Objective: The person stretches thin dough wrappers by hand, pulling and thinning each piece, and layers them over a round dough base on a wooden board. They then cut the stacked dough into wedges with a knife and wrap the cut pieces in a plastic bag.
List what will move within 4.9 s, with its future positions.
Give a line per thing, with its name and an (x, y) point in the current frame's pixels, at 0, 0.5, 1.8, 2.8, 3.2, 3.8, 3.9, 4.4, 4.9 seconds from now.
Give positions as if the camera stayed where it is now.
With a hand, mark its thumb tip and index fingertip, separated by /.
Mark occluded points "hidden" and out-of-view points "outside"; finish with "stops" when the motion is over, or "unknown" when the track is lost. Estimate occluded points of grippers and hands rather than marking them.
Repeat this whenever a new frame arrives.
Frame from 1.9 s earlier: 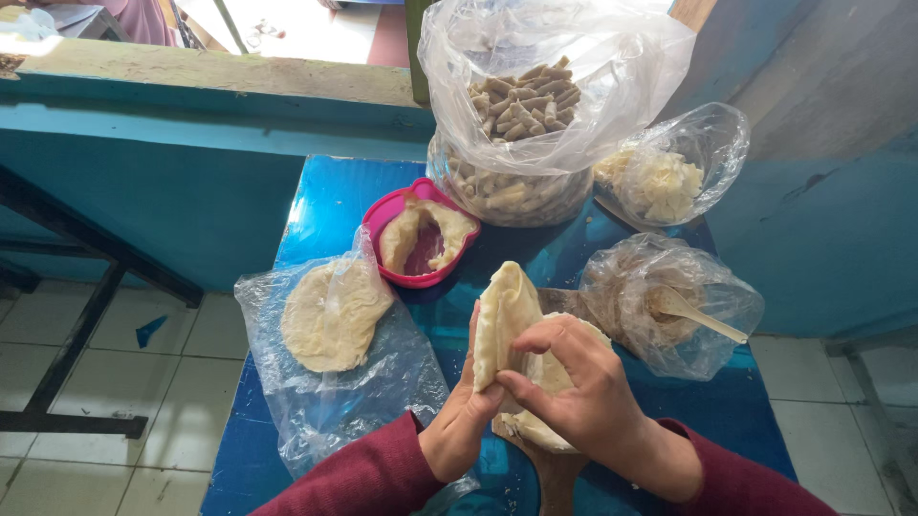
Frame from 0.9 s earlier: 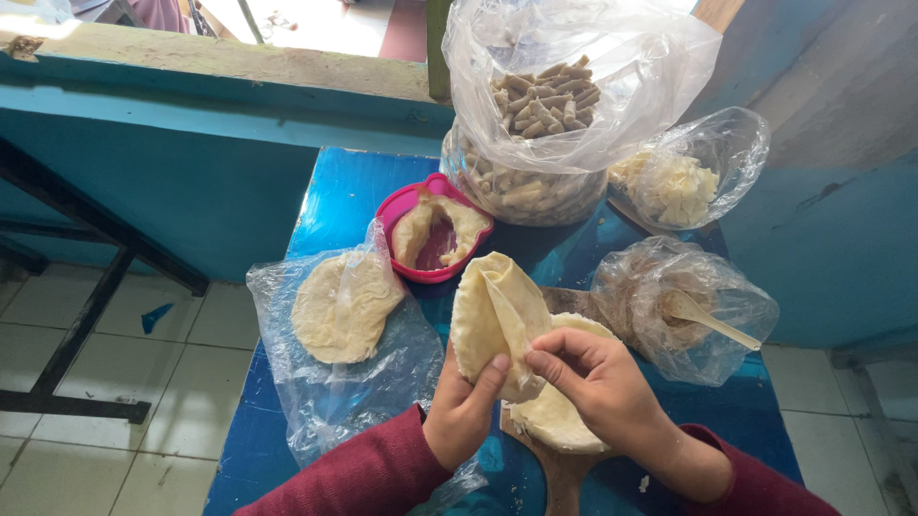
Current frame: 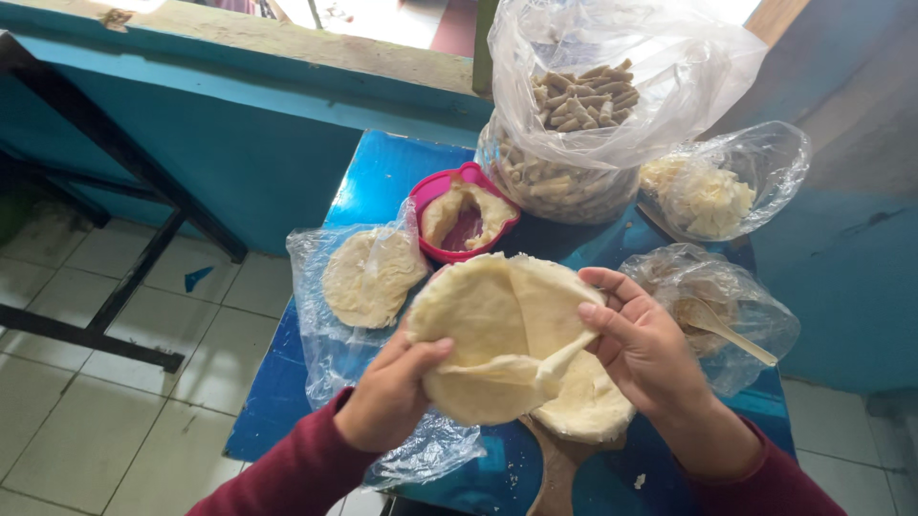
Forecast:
stack of round dough wrappers: (485, 341) (387, 364) stops
thin dough wrapper: (554, 315) (606, 325) (547, 401) (577, 390) stops
left hand: (444, 347)/(458, 289) (364, 356)/(361, 307) (554, 419)/(556, 412) (560, 407)/(569, 391) (571, 414)/(568, 387) (573, 412)/(562, 382) (574, 418)/(564, 384) (570, 411)/(551, 375) (559, 416)/(543, 381)
right hand: (592, 305)/(582, 274) (646, 286)/(625, 256) (584, 453)/(583, 413) (583, 426)/(593, 401) (593, 417)/(591, 391) (594, 418)/(593, 400) (595, 419)/(594, 401) (600, 402)/(597, 397) (588, 403)/(596, 399)

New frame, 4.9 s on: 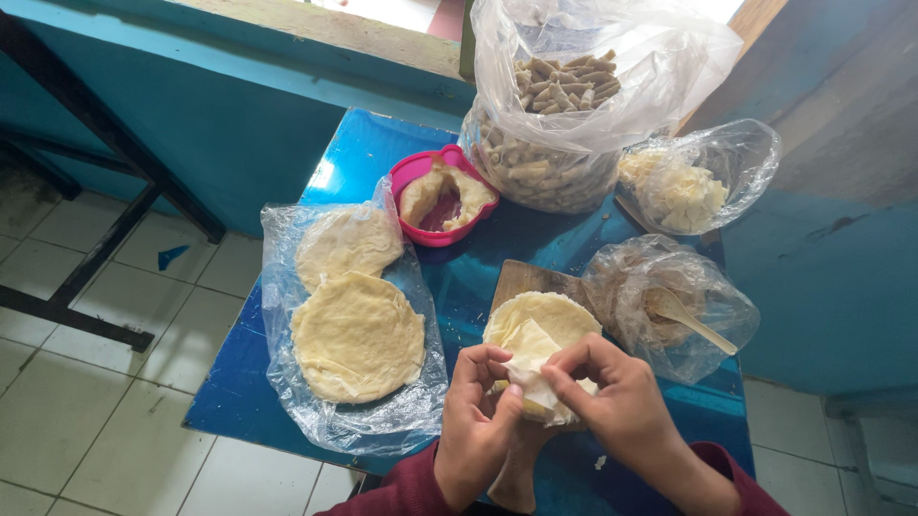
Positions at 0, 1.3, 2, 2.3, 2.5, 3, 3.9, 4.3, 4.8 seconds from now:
thin dough wrapper: (538, 370) (536, 399) (552, 408) (554, 397) (553, 401) (559, 407) (558, 406) (556, 407) (622, 370)
thin dough wrapper: hidden hidden hidden hidden hidden hidden (552, 404) (551, 405) (441, 382)
left hand: (520, 389)/(508, 355) (531, 399)/(527, 375) (534, 419)/(536, 382) (545, 419)/(549, 374) (540, 415)/(545, 371) (546, 384)/(547, 371) (521, 368)/(543, 371) (502, 365)/(532, 365) (369, 349)/(418, 328)
right hand: (550, 377)/(558, 375) (555, 395)/(561, 375) (571, 391)/(578, 381) (563, 395)/(568, 372) (576, 379)/(577, 370) (573, 397)/(569, 366) (608, 365)/(581, 359) (617, 364)/(581, 344) (677, 351)/(654, 335)

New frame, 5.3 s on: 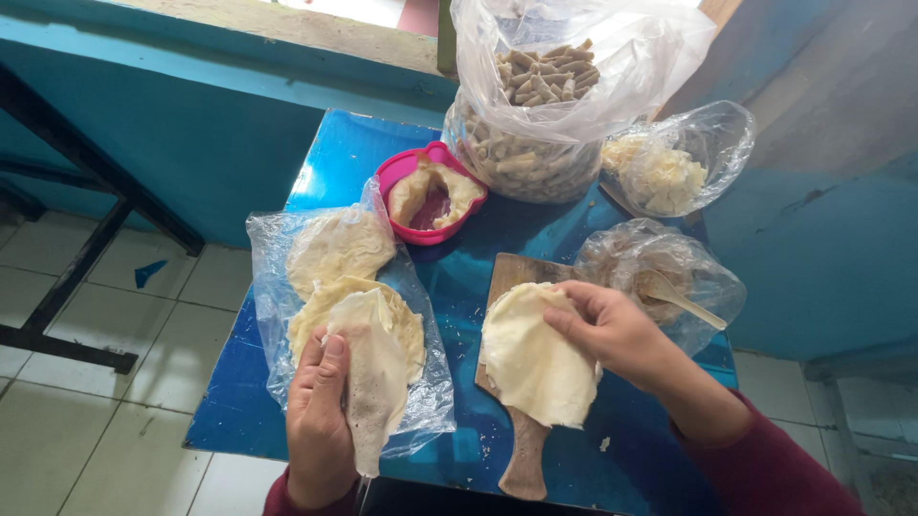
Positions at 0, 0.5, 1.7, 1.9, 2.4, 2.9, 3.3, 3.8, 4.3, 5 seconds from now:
stack of round dough wrappers: (351, 327) (351, 327) (351, 327) (351, 327) (351, 327) (351, 327) (351, 327) (351, 327) (351, 327) (368, 352)
thin dough wrapper: (541, 354) (548, 338) (555, 289) hidden hidden hidden hidden hidden hidden hidden
thin dough wrapper: (369, 370) (416, 331) (570, 350) (559, 337) (557, 332) (560, 332) (560, 334) (562, 337) (537, 365) (537, 365)
left hand: (332, 343)/(352, 319) (385, 297)/(405, 275) (539, 324)/(536, 313) (531, 328)/(518, 299) (526, 350)/(518, 284) (512, 371)/(524, 361) (514, 372)/(528, 356) (575, 390)/(585, 324) (373, 310)/(347, 281) (348, 342)/(304, 304)
right hand: (552, 317)/(534, 308) (563, 295)/(552, 283) (582, 344)/(568, 323) (572, 316)/(574, 299) (575, 321)/(579, 299) (600, 336)/(584, 287) (598, 339)/(588, 287) (603, 353)/(595, 295) (558, 347)/(545, 308) (499, 395)/(486, 320)

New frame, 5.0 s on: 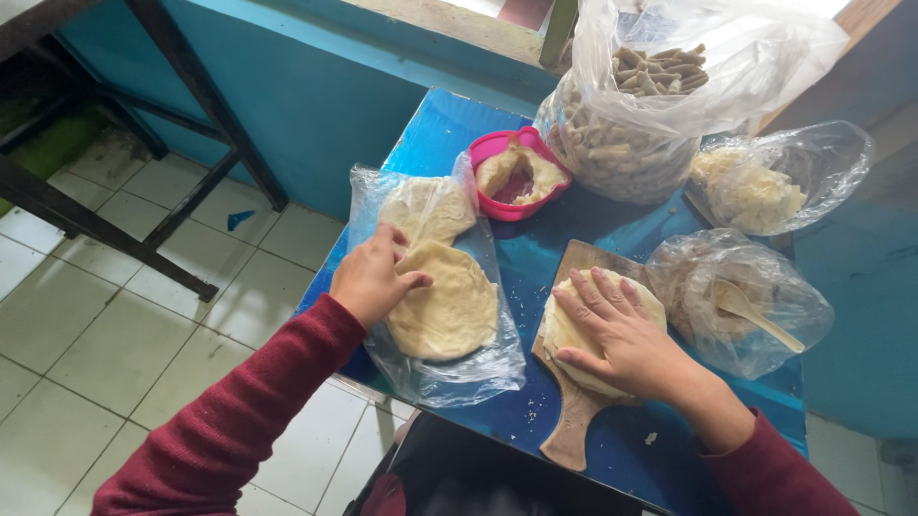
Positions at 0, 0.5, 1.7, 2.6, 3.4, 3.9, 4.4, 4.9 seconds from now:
stack of round dough wrappers: (440, 301) (445, 307) (635, 267) (631, 295) (609, 304) (528, 218) (528, 221) (548, 242)
thin dough wrapper: hidden hidden hidden (662, 227) (736, 235) (738, 192) (627, 246) (639, 213)
left hand: (431, 281)/(398, 243) (428, 262)/(411, 263) (567, 242)/(634, 264) (605, 325)/(625, 311) (564, 296)/(597, 283) (486, 224)/(511, 199) (491, 224)/(513, 205) (507, 254)/(530, 232)
right hand: (561, 356)/(560, 285) (540, 333)/(536, 270) (609, 315)/(631, 281) (600, 311)/(632, 278) (777, 238)/(758, 244) (747, 217)/(727, 234) (626, 286)/(626, 259) (640, 270)/(658, 239)

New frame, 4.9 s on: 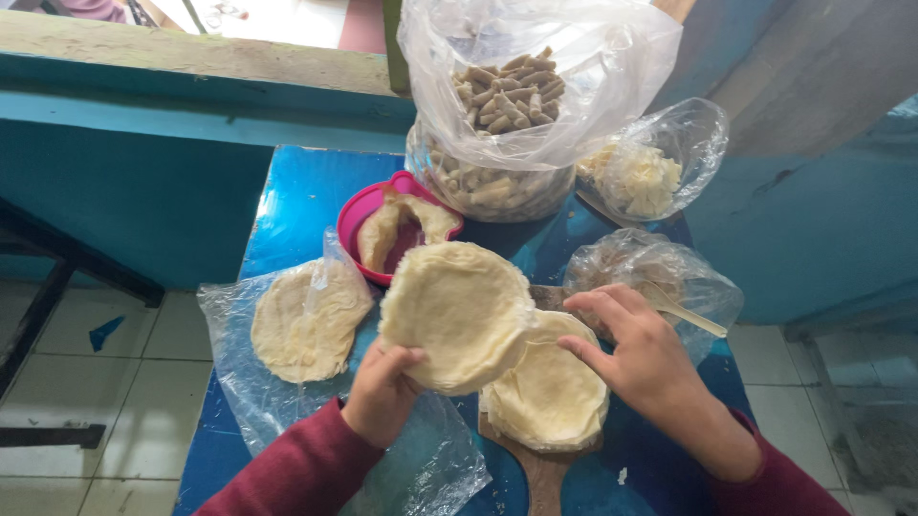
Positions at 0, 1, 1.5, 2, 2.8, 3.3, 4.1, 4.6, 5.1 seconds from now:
stack of round dough wrappers: (458, 317) (478, 338) (485, 343) (489, 347) (484, 370) (462, 348) (423, 315) (460, 329) (457, 330)
thin dough wrapper: hidden hidden (451, 371) (458, 371) (496, 333) (618, 275) (533, 381) (507, 398) (507, 398)
left hand: (414, 357)/(434, 317) (446, 401)/(466, 338) (471, 412)/(479, 353) (474, 405)/(482, 354) (461, 391)/(475, 356) (420, 361)/(439, 333) (388, 340)/(401, 304) (415, 354)/(439, 321) (424, 374)/(450, 330)
right hand: (563, 344)/(570, 303) (482, 396)/(481, 383) (479, 390)/(475, 387) (486, 371)/(485, 366) (536, 334)/(533, 327) (689, 230)/(640, 229) (549, 366)/(527, 322) (534, 365)/(536, 329) (465, 402)/(458, 381)

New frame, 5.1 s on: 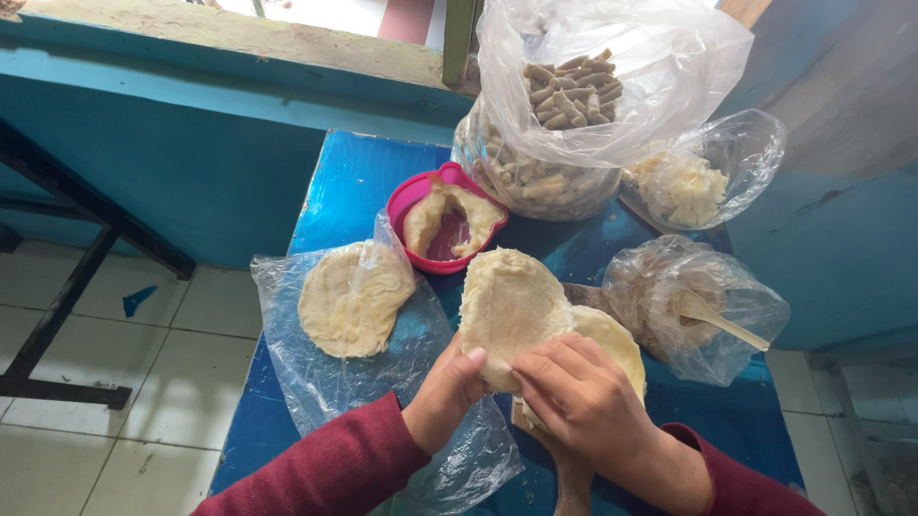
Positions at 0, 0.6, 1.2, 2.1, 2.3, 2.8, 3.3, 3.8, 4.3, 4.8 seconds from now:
stack of round dough wrappers: (515, 315) (519, 321) (524, 335) (486, 314) (468, 300) (476, 304) (491, 303) (510, 309) stops
thin dough wrapper: hidden (525, 326) (559, 318) (716, 287) (633, 348) (605, 359) stops
left hand: (479, 355)/(502, 316) (499, 356)/(511, 333) (496, 347)/(512, 323) (443, 319)/(465, 302) (425, 306)/(445, 288) (436, 307)/(454, 289) (450, 316)/(471, 295) (473, 352)/(499, 314) (491, 371)/(500, 315) (500, 368)/(504, 320)
right hand: (522, 384)/(518, 362) (498, 393)/(519, 326) (577, 300)/(561, 311) (731, 246)/(697, 252) (673, 300)/(640, 314) (607, 374)/(589, 299) (586, 352)/(595, 319) (509, 377)/(507, 356) (517, 372)/(514, 360) (539, 330)/(538, 331)

